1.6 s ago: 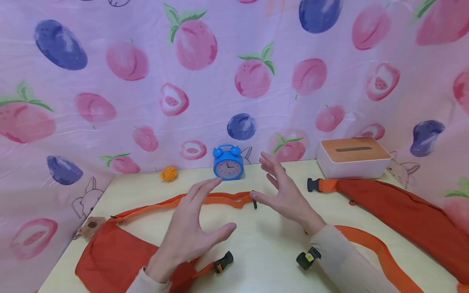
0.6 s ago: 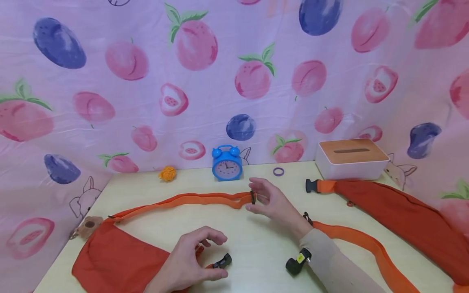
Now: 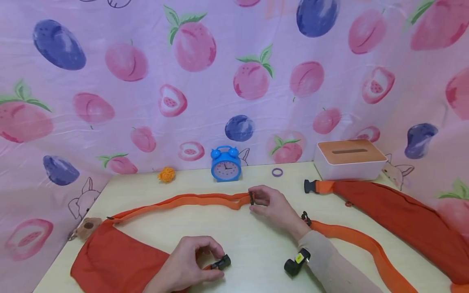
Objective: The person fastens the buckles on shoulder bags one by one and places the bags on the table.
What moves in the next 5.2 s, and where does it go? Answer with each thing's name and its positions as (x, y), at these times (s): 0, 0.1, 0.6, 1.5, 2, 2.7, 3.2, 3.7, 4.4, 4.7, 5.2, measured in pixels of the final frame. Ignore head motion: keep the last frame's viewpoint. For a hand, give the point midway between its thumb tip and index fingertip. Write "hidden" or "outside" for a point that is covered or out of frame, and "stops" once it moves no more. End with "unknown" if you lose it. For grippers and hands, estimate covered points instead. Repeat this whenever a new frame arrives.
red shoulder bag with orange strap: (119, 260) (119, 260) (122, 262) (125, 262) (129, 260) (138, 256) stops
left hand: (225, 252) (225, 252) (225, 242) (227, 243) (228, 236) (232, 213) (230, 207) (229, 206) (231, 209) stops
right hand: (248, 195) (248, 194) (248, 192) (248, 195) (247, 193) (246, 191) (242, 195) (240, 199) (238, 203) stops

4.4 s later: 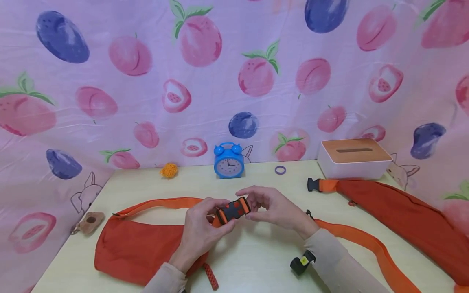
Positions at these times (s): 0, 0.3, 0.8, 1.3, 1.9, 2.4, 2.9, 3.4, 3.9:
red shoulder bag with orange strap: (144, 251) (144, 251) (145, 250) (146, 251) (146, 250) (146, 250) (145, 250) (154, 252) (154, 252)
left hand: (234, 207) (233, 206) (234, 208) (234, 210) (235, 211) (235, 210) (235, 209) (233, 204) (239, 189)
right hand: (241, 201) (242, 201) (242, 204) (241, 205) (239, 207) (240, 206) (239, 207) (243, 196) (264, 176)

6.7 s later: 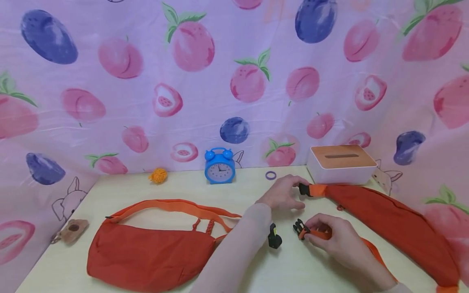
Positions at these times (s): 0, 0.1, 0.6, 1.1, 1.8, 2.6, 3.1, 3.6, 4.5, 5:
red waist bag with orange strap: (392, 222) (392, 222) (381, 221) (372, 220) (374, 224) stops
left hand: (301, 191) (300, 190) (294, 186) (286, 184) (284, 189) (287, 195) (288, 197) (288, 198) (290, 204) (291, 204)
right hand: (298, 226) (299, 225) (307, 209) (307, 207) (309, 208) (310, 203) (310, 201) (308, 203) (306, 207) (306, 208)

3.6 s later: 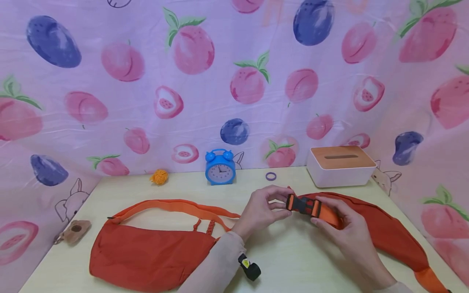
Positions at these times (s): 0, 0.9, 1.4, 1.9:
left hand: (288, 199) (290, 204) (290, 204) (279, 191)

